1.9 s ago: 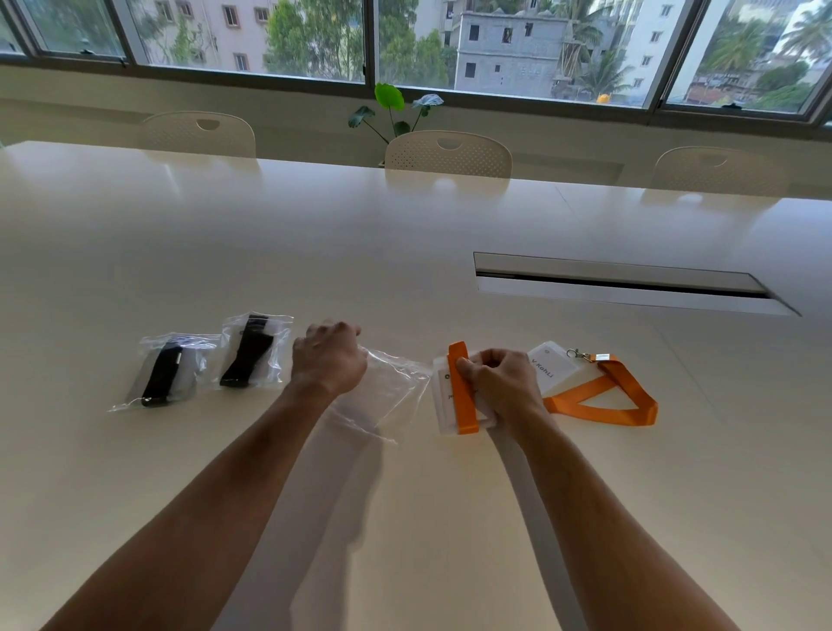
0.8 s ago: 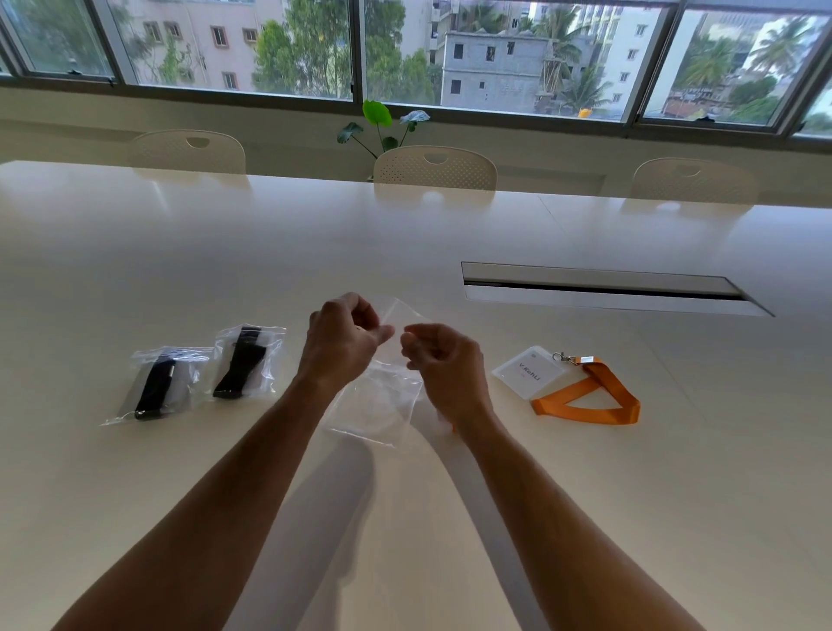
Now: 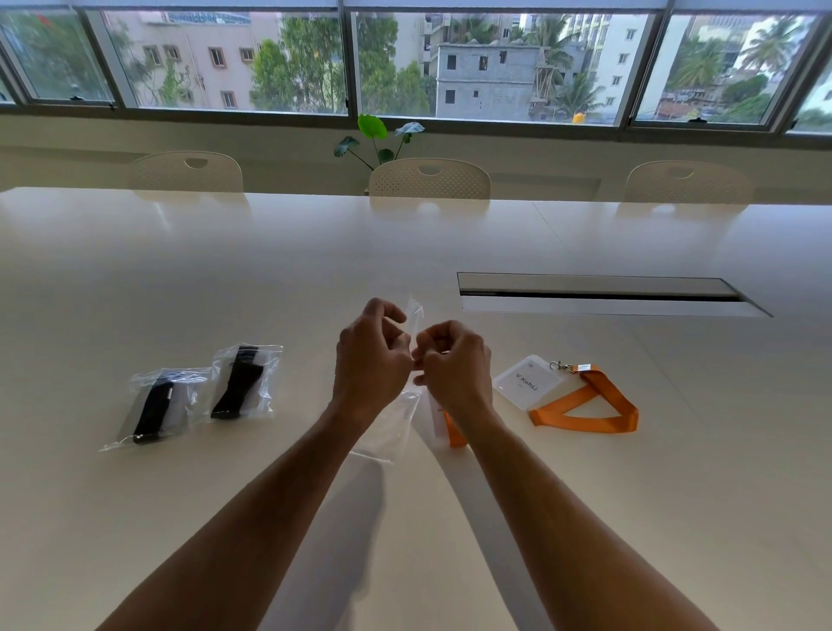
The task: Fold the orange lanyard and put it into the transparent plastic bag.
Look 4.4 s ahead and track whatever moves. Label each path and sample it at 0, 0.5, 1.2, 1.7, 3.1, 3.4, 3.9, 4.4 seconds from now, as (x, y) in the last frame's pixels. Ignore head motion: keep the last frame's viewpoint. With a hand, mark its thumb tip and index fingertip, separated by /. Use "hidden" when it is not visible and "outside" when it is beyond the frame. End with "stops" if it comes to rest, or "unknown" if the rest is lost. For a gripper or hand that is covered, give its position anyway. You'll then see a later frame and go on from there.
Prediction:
orange lanyard with ID badge: (452, 429) (452, 429) (452, 429) (452, 429) (453, 407) (459, 408) (476, 360) (458, 359)
transparent plastic zip bag: (406, 358) (409, 349) (407, 368) (399, 369) (390, 394) (395, 392) (400, 389) (411, 390)
left hand: (403, 333)/(401, 317) (400, 328)/(389, 315) (408, 341)/(399, 324) (412, 389)/(410, 309) (413, 429)/(407, 346) (417, 426)/(410, 345) (424, 422)/(412, 343) (453, 411)/(424, 345)
right hand: (426, 345)/(419, 340) (432, 333)/(433, 329) (409, 361)/(416, 319) (411, 377)/(423, 319) (444, 377)/(453, 364) (454, 373)/(459, 365) (505, 327)/(513, 324) (493, 327)/(497, 328)

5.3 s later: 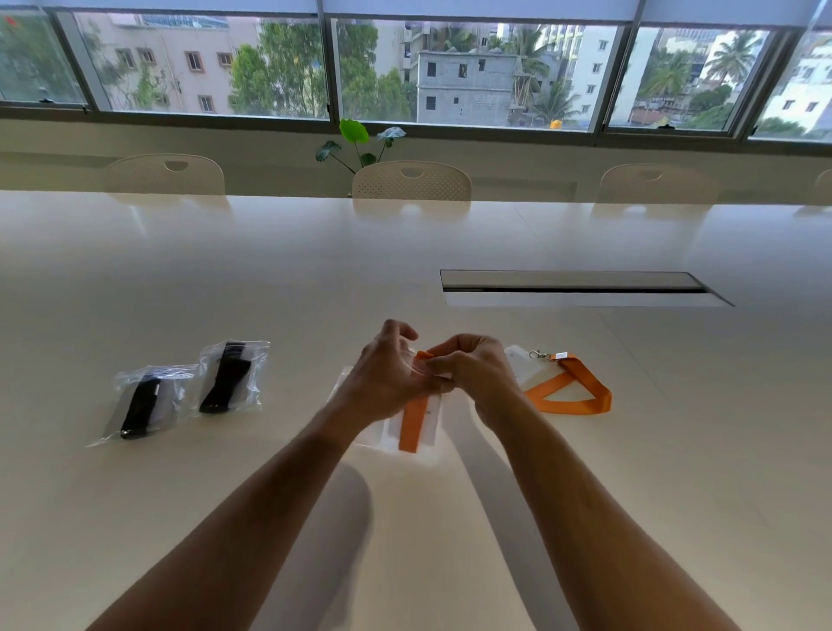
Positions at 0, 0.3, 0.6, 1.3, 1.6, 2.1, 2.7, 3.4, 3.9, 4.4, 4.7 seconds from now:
orange lanyard with ID badge: (415, 411) (432, 393) (425, 391) (420, 353) (417, 360) (423, 376) (423, 386) (423, 384) (426, 375) (424, 376) (416, 378)
transparent plastic zip bag: (411, 411) (428, 396) (422, 392) (421, 359) (418, 365) (421, 380) (423, 389) (423, 384) (426, 379) (425, 381) (416, 383)
left hand: (452, 380)/(416, 333) (439, 362)/(419, 323) (432, 347)/(419, 329) (408, 318)/(398, 310) (407, 322)/(396, 312) (420, 330)/(419, 319) (424, 335)/(419, 331) (413, 339)/(406, 328) (399, 337)/(399, 339) (390, 335)/(393, 338) (414, 335)/(402, 332)
right hand: (423, 362)/(428, 360) (437, 341)/(438, 345) (436, 336)/(438, 344) (444, 368)/(438, 371) (441, 373)/(440, 376) (448, 334)/(443, 336) (445, 339)/(441, 342) (449, 340)/(444, 346) (456, 335)/(449, 339) (457, 336)/(452, 343) (445, 337)/(441, 343)

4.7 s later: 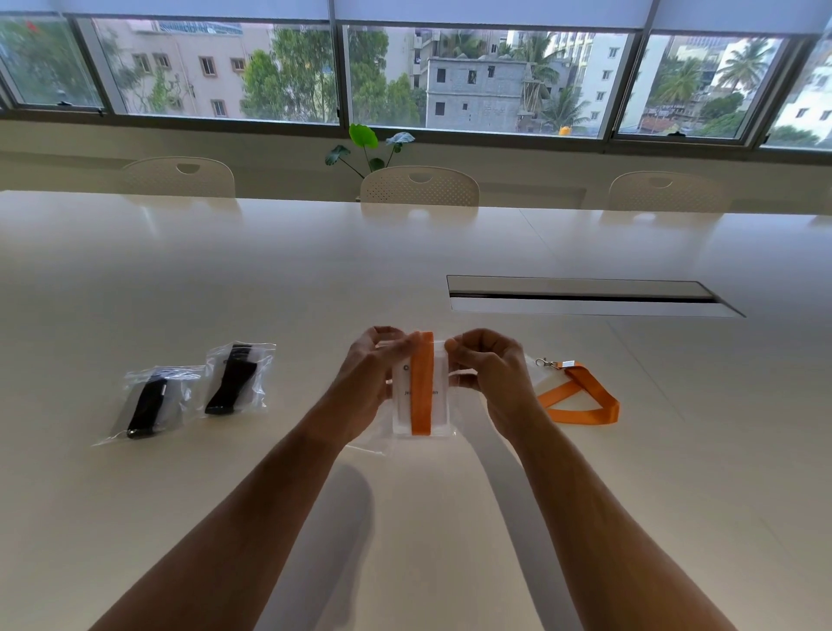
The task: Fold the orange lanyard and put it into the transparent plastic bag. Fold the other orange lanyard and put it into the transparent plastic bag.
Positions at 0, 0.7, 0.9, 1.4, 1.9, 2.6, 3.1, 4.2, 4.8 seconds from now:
orange lanyard with ID badge: (421, 384) (415, 388) (416, 390) (398, 392) (326, 381) (322, 379) hidden (319, 379) (319, 379)
orange lanyard with ID badge: (575, 392) (575, 392) (575, 392) (575, 392) (575, 392) (575, 392) (575, 392) (572, 385) (543, 375)
transparent plastic zip bag: (421, 389) (408, 390) (409, 393) (379, 397) (306, 383) (315, 375) (310, 367) stops
transparent plastic zip bag: (373, 435) (373, 435) (373, 435) (373, 435) (373, 435) (389, 401) (391, 398) (407, 406) (407, 406)
left hand: (420, 341)/(408, 338) (403, 347)/(409, 346) (392, 351)/(410, 350) (365, 355)/(365, 355) (296, 341)/(301, 340) (296, 345)/(297, 344) (354, 355)/(364, 337) (422, 388)/(413, 364) (423, 389)/(413, 364)
right hand: (450, 343)/(446, 349) (449, 346)/(442, 353) (451, 350)/(440, 356) (432, 350)/(423, 357) (390, 384)/(387, 372) (431, 405)/(422, 381) (432, 406)/(423, 378) (505, 363)/(543, 361) (490, 399)/(511, 363)

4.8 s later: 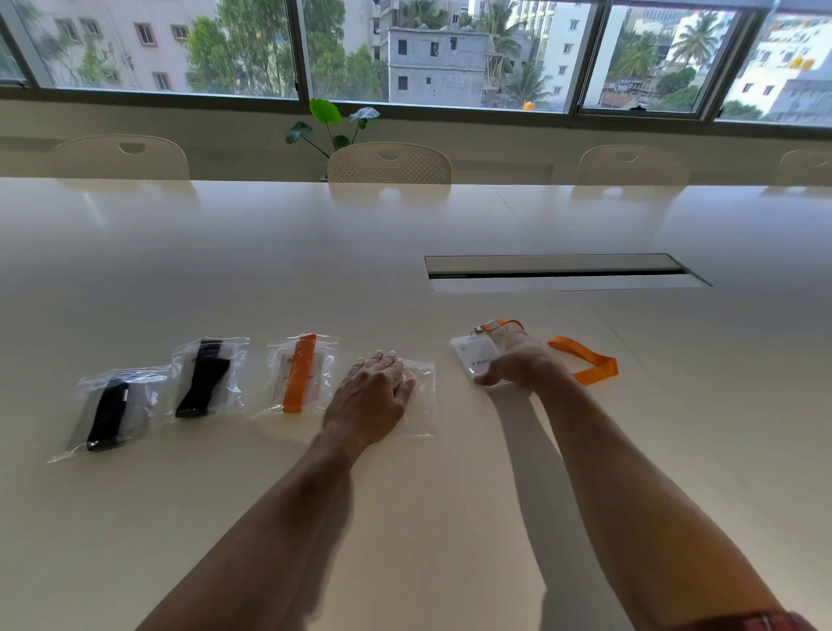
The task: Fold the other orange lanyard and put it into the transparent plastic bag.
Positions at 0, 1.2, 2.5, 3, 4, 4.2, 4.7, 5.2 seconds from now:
orange lanyard with ID badge: (533, 354) (448, 312) (454, 279) (437, 292) (431, 325) (440, 334) (455, 305) (464, 281)
left hand: (410, 375)/(398, 350) (421, 288)/(434, 289) (457, 266)/(467, 292) (414, 220)/(409, 225) (431, 237)/(411, 255) (437, 259)/(424, 284) (431, 298)/(448, 306) (432, 322)/(446, 335)
right hand: (478, 380)/(496, 343) (460, 314)/(448, 296) (464, 265)/(435, 247) (445, 296)/(440, 258) (443, 334)/(430, 298) (450, 336)/(436, 296) (455, 316)/(442, 282) (470, 290)/(466, 269)

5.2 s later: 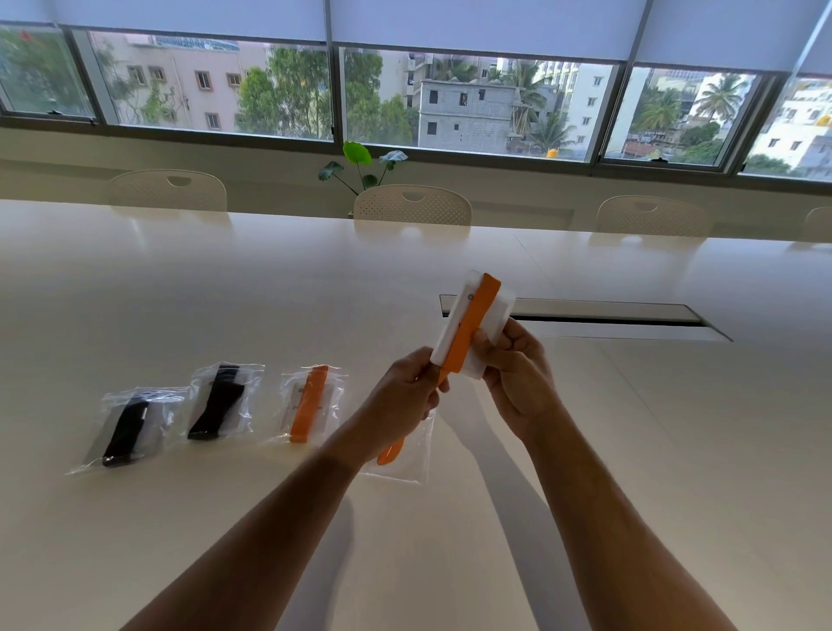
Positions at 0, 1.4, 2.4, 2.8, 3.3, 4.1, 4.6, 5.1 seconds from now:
orange lanyard with ID badge: (469, 328) (432, 381) (445, 410) (465, 397) (470, 402) (476, 438) stops
transparent plastic zip bag: (400, 451) (400, 451) (400, 451) (395, 441) (417, 433) (418, 400) (417, 391) (415, 391)
left hand: (440, 364)/(452, 377) (431, 338)/(430, 341) (445, 373)/(435, 346) (397, 404)/(393, 390) (395, 397)/(391, 398) (393, 383)/(378, 389) (413, 381)/(397, 386) (412, 372)/(405, 374)
right hand: (477, 335)/(475, 314) (441, 387)/(439, 379) (466, 365)/(454, 367) (491, 361)/(485, 358) (502, 365)/(497, 366) (485, 381)/(498, 374) (415, 369)/(410, 372) (422, 372)/(413, 377)

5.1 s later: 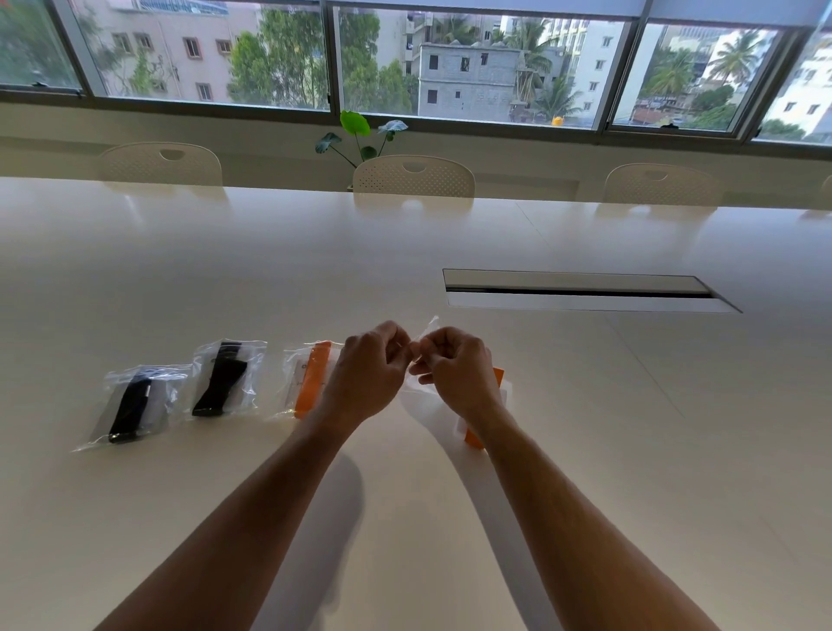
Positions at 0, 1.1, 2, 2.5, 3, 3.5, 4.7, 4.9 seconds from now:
orange lanyard with ID badge: (481, 415) (481, 415) (481, 415) (481, 408) (500, 383) (489, 365) (450, 369) (445, 369)
transparent plastic zip bag: (420, 364) (424, 336) (420, 364) (418, 374) (424, 385) (441, 397) (443, 380) (441, 379)
left hand: (416, 346)/(408, 348) (429, 344)/(416, 341) (438, 400)/(430, 327) (436, 413)/(428, 336) (446, 424)/(432, 345) (465, 425)/(440, 353) (465, 397)/(434, 347) (459, 391)/(430, 346)
right hand: (426, 347)/(417, 351) (418, 361)/(430, 317) (491, 339)/(500, 328) (485, 379)/(491, 377) (525, 356)/(536, 351) (521, 348)/(523, 339) (458, 355)/(468, 353) (441, 362)/(455, 364)

